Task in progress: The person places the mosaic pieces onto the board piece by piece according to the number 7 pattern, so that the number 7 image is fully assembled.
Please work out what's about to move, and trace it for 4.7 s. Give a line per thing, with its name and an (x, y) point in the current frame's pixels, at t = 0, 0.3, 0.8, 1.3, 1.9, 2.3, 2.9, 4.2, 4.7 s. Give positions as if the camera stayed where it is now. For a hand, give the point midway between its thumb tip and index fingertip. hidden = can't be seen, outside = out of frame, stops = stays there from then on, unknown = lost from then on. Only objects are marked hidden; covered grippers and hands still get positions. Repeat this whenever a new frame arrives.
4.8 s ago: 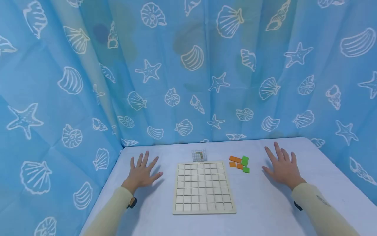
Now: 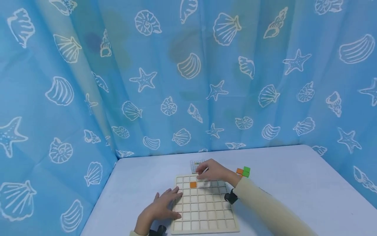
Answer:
green square tile: (247, 181) (247, 181) (247, 181) (246, 180) (248, 179) (245, 172) (228, 166) (198, 183) (199, 183)
right hand: (200, 173) (213, 167) (233, 167) (246, 179) (247, 178) (245, 172) (227, 164) (201, 180) (202, 180)

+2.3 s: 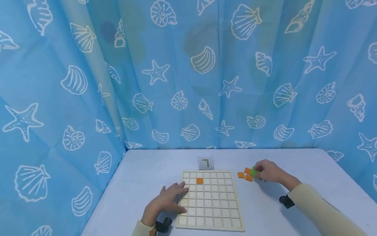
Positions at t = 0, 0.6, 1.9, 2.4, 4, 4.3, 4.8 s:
green square tile: (254, 172) (237, 165) (206, 180) stops
orange square tile: (241, 175) (241, 175) (241, 175) (241, 175) hidden (237, 168) (223, 170)
right hand: (254, 172) (236, 163) (209, 177) (209, 177) unknown

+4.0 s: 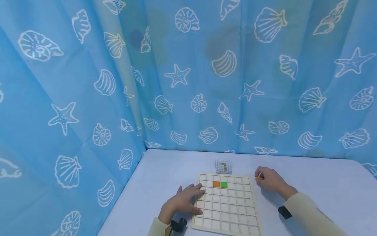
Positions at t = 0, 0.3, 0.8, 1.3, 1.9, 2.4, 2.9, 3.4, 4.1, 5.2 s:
orange square tile: hidden (257, 174) (241, 176) (232, 182) (231, 186) stops

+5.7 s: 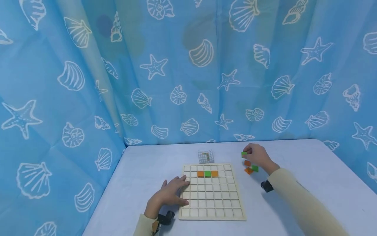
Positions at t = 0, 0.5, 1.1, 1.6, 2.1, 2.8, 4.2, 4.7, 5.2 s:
green square tile: (244, 154) (217, 178) stops
orange square tile: (249, 170) (249, 170) (249, 170) (249, 170) (249, 170) (250, 171) (219, 176) (216, 187) (216, 188)
right hand: (243, 154) (219, 174) (218, 178) (230, 161) (249, 168) (248, 171) (221, 172) (219, 184) (218, 183)

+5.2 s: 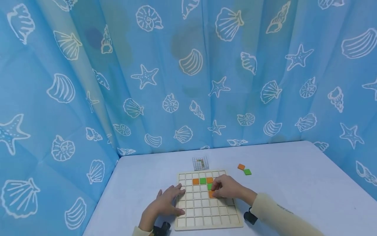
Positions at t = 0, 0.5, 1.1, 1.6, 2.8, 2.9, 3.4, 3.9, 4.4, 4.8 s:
green square tile: (247, 172) (247, 171) (246, 169) (247, 171) (224, 171) (222, 173) (212, 195) (212, 201) stops
right hand: (213, 189) (223, 175) (243, 168) (246, 169) (225, 168) (222, 172) (213, 190) (212, 196) (212, 192) (222, 168)

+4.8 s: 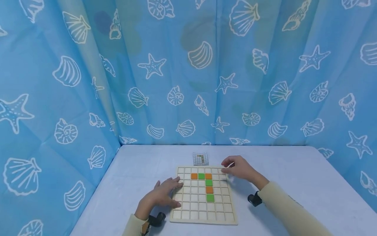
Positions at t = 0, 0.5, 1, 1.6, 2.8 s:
orange square tile: (241, 166) (241, 166) (240, 166) (238, 167) (212, 206)
right hand: (223, 167) (238, 162) (241, 165) (238, 165) (212, 202)

